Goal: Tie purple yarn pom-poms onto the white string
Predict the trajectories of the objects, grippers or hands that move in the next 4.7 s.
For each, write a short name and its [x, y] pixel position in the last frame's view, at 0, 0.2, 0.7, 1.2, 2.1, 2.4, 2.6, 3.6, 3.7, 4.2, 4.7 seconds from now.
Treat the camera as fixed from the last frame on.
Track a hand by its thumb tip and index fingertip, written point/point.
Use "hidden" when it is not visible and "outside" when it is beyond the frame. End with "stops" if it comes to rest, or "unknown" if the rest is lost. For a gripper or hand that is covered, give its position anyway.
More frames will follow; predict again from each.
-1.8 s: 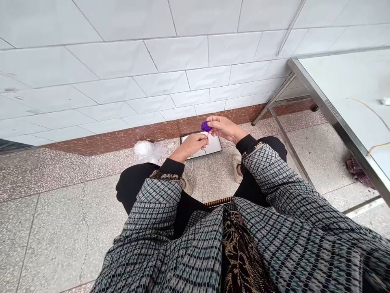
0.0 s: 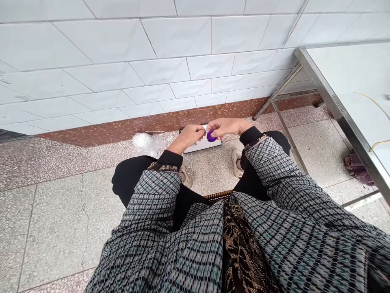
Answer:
purple yarn ball: [211, 136] [210, 132] [209, 128] [209, 118] [209, 118] [209, 131] [210, 134] [210, 128] [208, 122] [209, 133] [210, 116]
right hand: [210, 139]/[208, 136] [208, 135]/[209, 131] [205, 128]/[205, 125] [206, 117]/[209, 116] [207, 115]/[207, 113] [208, 133]/[206, 128] [210, 136]/[207, 129] [207, 130]/[208, 126] [205, 121]/[207, 118] [207, 135]/[206, 132] [206, 115]/[210, 114]

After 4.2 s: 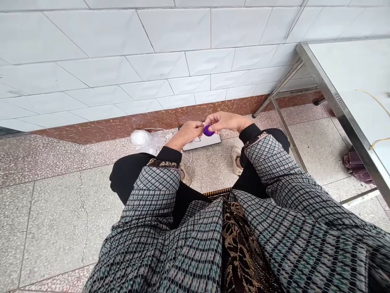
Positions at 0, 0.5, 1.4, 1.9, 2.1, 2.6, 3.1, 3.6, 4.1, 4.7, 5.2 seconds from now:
purple yarn ball: [208, 130] [210, 113] [210, 110] [210, 129] [210, 115] [210, 133] [209, 115] [210, 126] [207, 120] [210, 112] [211, 133]
right hand: [207, 133]/[206, 129] [205, 112]/[210, 111] [206, 109]/[211, 109] [207, 132]/[208, 128] [208, 114]/[210, 114] [209, 136]/[205, 129] [207, 114]/[209, 112] [207, 128]/[209, 125] [207, 120]/[205, 116] [209, 110]/[209, 109] [210, 136]/[210, 134]

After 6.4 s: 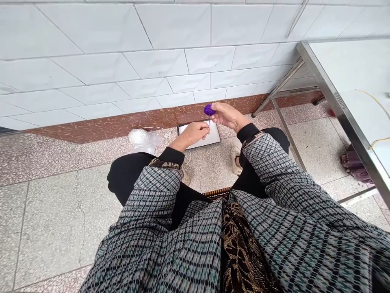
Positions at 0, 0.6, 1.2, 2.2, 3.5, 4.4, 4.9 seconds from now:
purple yarn ball: [209, 110] [208, 125] [208, 129] [211, 131] [208, 117] [208, 116] [210, 114]
right hand: [208, 107]/[211, 107] [206, 129]/[206, 123] [206, 132]/[206, 127] [211, 135]/[209, 130] [206, 115]/[209, 114] stops

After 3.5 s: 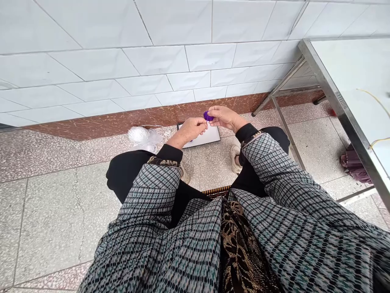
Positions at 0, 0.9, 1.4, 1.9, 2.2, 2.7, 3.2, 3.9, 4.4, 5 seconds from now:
purple yarn ball: [208, 116] [208, 114] [210, 112] [206, 131] [202, 122] [203, 133] [206, 110] [205, 115] [200, 107] [201, 98]
left hand: [204, 127]/[205, 130] [207, 133]/[207, 137] [207, 129]/[207, 134] [197, 130]/[196, 135] [201, 134]/[202, 137] [203, 138]/[201, 142] [202, 109]/[200, 114] [198, 111]/[198, 115] [197, 116]/[195, 121] [201, 118]/[201, 123]
right hand: [206, 114]/[209, 112] [204, 113]/[206, 110] [206, 112]/[207, 110] [204, 135]/[202, 130] [199, 121]/[199, 118] [201, 132]/[202, 129] [203, 107]/[204, 106] [204, 118]/[205, 113] [195, 107]/[197, 104] [197, 95]/[199, 93]

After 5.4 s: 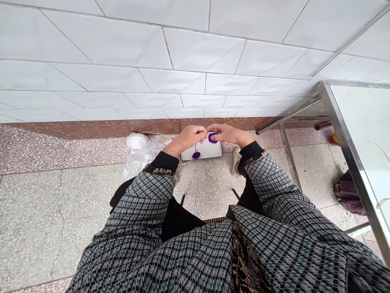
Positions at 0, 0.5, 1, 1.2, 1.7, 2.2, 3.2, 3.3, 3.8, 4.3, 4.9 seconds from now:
purple yarn ball: [213, 138] [212, 124] [213, 134] [214, 123] [212, 138] [211, 132] [212, 136] [213, 139] [211, 133] [214, 121] [213, 133]
right hand: [211, 141]/[207, 135] [207, 122]/[210, 120] [208, 136]/[211, 132] [209, 121]/[213, 121] [210, 141]/[211, 135] [207, 131]/[210, 128] [209, 140]/[208, 134] [212, 143]/[210, 137] [207, 134]/[209, 129] [209, 120]/[215, 117] [209, 137]/[211, 131]

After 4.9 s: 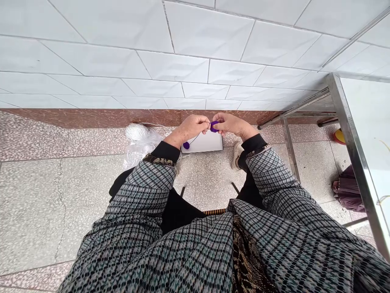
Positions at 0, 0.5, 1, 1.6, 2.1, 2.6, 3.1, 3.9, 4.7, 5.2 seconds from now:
purple yarn ball: [215, 126] [214, 119] [214, 117] [213, 126] [216, 113] [214, 131] [214, 121] [215, 121] [215, 118] [214, 129]
left hand: [207, 126]/[208, 130] [211, 129]/[211, 133] [210, 128]/[210, 133] [208, 131]/[206, 136] [213, 135]/[213, 139] [204, 124]/[205, 129] [212, 135]/[212, 139] [212, 132]/[211, 137] [211, 130]/[212, 135] [206, 126]/[206, 132]
right hand: [211, 129]/[213, 123] [209, 117]/[213, 114] [211, 115]/[215, 114] [211, 128]/[210, 123] [214, 112]/[215, 109] [213, 135]/[211, 129] [211, 119]/[210, 114] [211, 120]/[210, 116] [209, 113]/[214, 111] [211, 133]/[210, 127]

